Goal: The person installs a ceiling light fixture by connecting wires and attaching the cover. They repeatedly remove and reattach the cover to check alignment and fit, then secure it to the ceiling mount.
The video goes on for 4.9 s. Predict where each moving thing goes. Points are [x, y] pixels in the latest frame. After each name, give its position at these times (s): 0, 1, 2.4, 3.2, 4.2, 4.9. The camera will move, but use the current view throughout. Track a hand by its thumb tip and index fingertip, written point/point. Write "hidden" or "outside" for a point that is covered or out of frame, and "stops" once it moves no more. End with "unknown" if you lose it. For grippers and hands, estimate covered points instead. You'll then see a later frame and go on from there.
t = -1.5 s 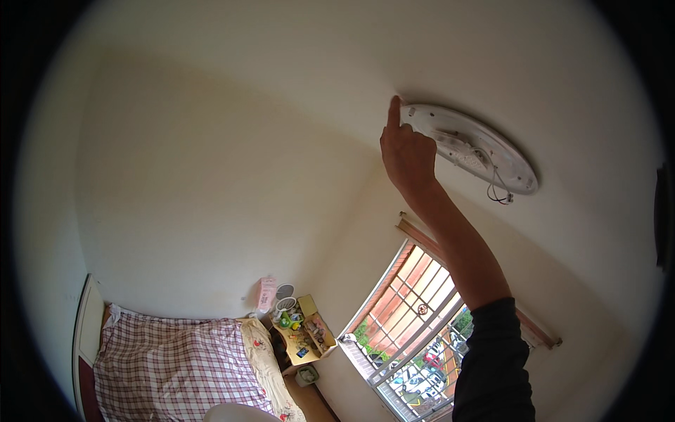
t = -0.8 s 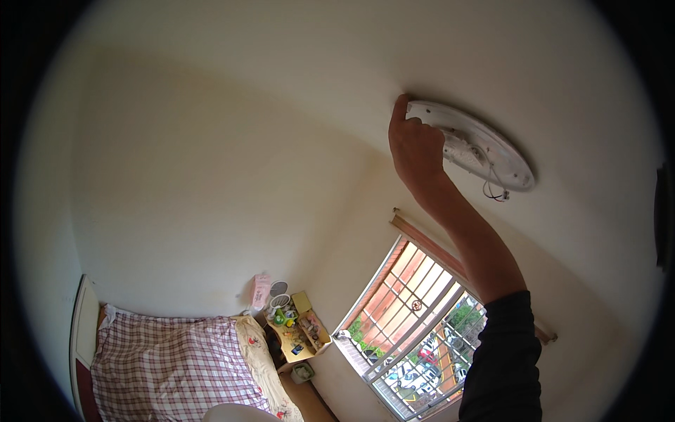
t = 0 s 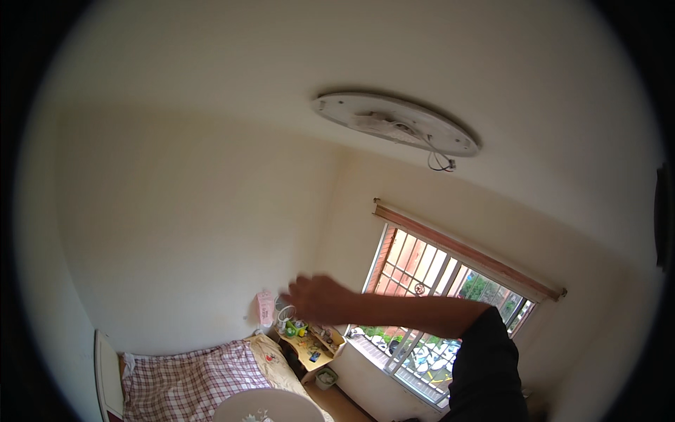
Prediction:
round white lamp cover: [267, 408] [275, 360] [291, 367] [295, 359] [405, 190] [393, 155]
left hand: outside [208, 376]/[213, 377] [221, 381]/[225, 371] [220, 366]/[224, 356] [333, 211]/[302, 175] [327, 173]/[324, 133]
right hand: [297, 309]/[287, 290] [469, 172]/[469, 155] [477, 166]/[471, 144] [450, 200]/[446, 181] [472, 209]/[454, 190] [454, 178]/[442, 168]

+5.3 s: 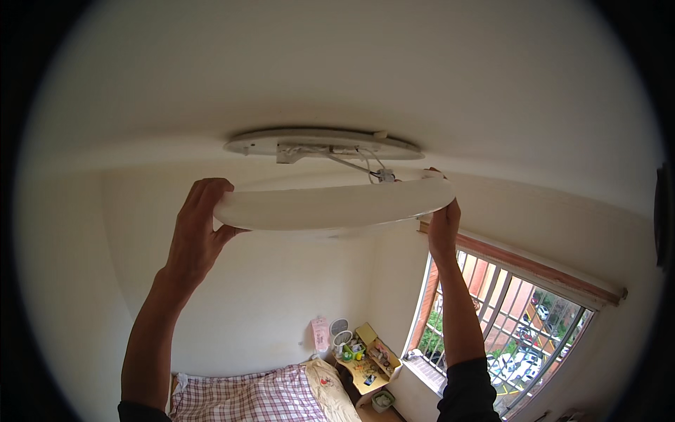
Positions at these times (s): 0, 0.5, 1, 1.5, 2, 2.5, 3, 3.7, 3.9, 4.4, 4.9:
round white lamp cover: [333, 209] [333, 177] [334, 178] [332, 172] [326, 175] [328, 172] [328, 169] [332, 170] [332, 169] [333, 170] [338, 169]
left hand: [245, 223]/[232, 191] [246, 198]/[236, 155] [245, 194]/[236, 155] [247, 191]/[239, 149] [246, 186]/[238, 142] [247, 186]/[238, 138] [246, 183]/[234, 138] [249, 185]/[238, 140] [249, 185]/[238, 140] [251, 186]/[240, 137] [261, 190]/[250, 142]
right hand: [439, 190]/[430, 175] [430, 175]/[419, 162] [442, 174]/[425, 161] [433, 172]/[416, 163] [424, 174]/[409, 163] [436, 175]/[419, 164] [448, 170]/[422, 158] [444, 169]/[417, 158] [444, 174]/[419, 159] [440, 177]/[426, 166] [438, 179]/[428, 167]

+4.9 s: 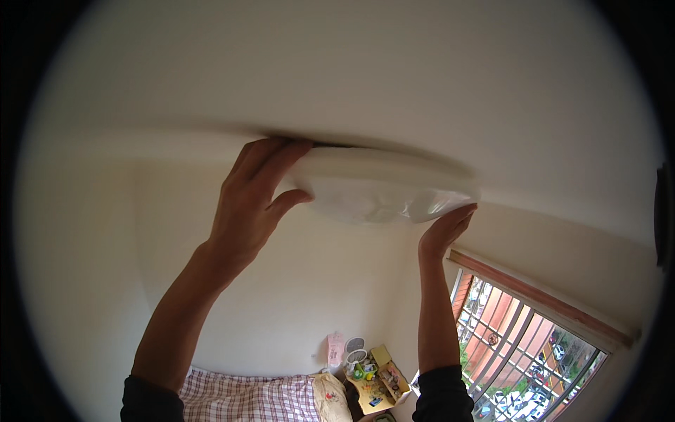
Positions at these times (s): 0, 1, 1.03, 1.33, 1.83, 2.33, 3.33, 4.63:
round white lamp cover: [379, 187] [369, 192] [368, 191] [370, 194] [389, 268] [420, 283] [384, 192] [384, 184]
left hand: [303, 199]/[299, 151] [306, 205]/[274, 167] [305, 202]/[274, 165] [308, 211]/[277, 165] [302, 271]/[289, 224] [274, 178]/[289, 170] [282, 168]/[303, 171] [272, 161]/[304, 166]
right hand: [473, 206]/[464, 194] [469, 206]/[455, 191] [470, 205]/[455, 190] [472, 206]/[456, 193] [467, 260]/[451, 264] [482, 263]/[465, 266] [475, 185]/[468, 192] [480, 177]/[460, 174]

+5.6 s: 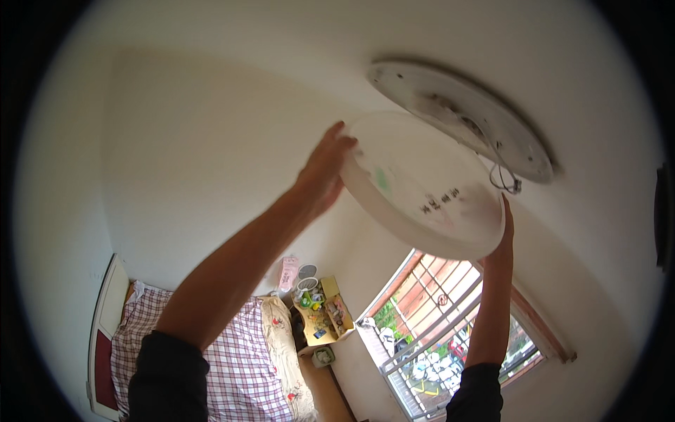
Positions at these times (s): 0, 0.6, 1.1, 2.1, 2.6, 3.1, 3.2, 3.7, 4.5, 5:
round white lamp cover: [423, 186] [441, 144] [449, 134] [445, 129] [442, 127] [454, 133] [453, 132] [454, 132] [447, 126] [468, 134]
left hand: [354, 139]/[344, 127] [372, 78]/[375, 87] [366, 61]/[369, 73] [342, 46]/[356, 62] [338, 43]/[335, 61] [425, 109]/[346, 63] [430, 109]/[348, 60] [450, 123]/[372, 54] [488, 148]/[425, 68] [490, 148]/[429, 65]
right hand: [502, 194]/[477, 186] [519, 180]/[493, 170] [530, 176]/[499, 163] [533, 175]/[500, 162] [522, 178]/[504, 158] [514, 177]/[505, 163] [513, 177]/[505, 164] [511, 179]/[500, 162] [501, 176]/[477, 150] [510, 190]/[518, 179]

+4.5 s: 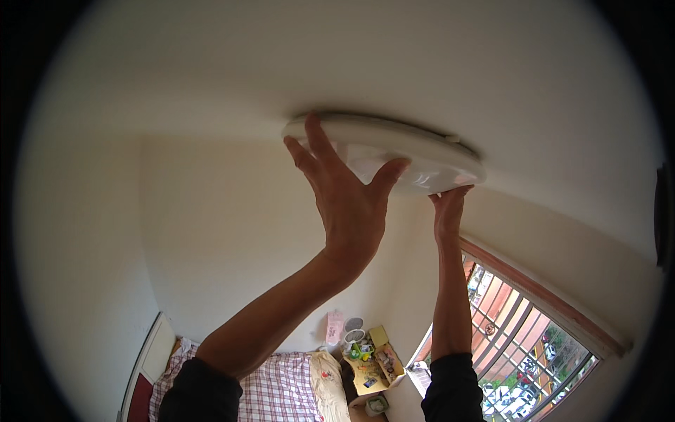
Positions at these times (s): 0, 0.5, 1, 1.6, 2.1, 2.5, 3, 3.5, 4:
right hand: [475, 184]/[451, 166] [473, 193]/[478, 179] [454, 171]/[457, 140] [443, 174]/[454, 141] [458, 177]/[473, 150] [469, 173]/[482, 147] [473, 155]/[471, 149] [472, 156]/[469, 151] [442, 179]/[480, 160]

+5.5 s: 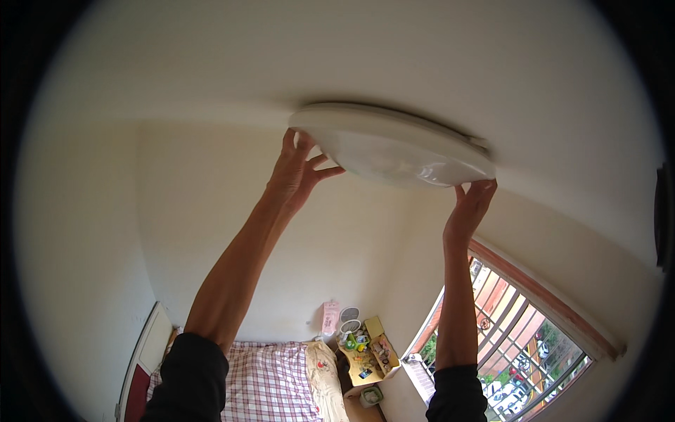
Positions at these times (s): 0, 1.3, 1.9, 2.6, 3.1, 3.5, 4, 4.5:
round white lamp cover: [392, 148] [396, 150] [389, 151] [396, 152] [397, 151] [387, 149] [384, 219] [303, 341]
left hand: [308, 131]/[310, 121] [345, 160]/[350, 105] [336, 131]/[345, 105] [333, 134]/[341, 107] [329, 135]/[332, 99] [323, 137]/[310, 109] [335, 224]/[334, 192] [311, 388]/[318, 382]
right hand: [483, 180]/[483, 165] [451, 165]/[440, 159] [456, 171]/[456, 159] [472, 172]/[474, 157] [473, 170]/[475, 158] [469, 173]/[473, 160] [458, 223]/[456, 211] [375, 336]/[354, 331]

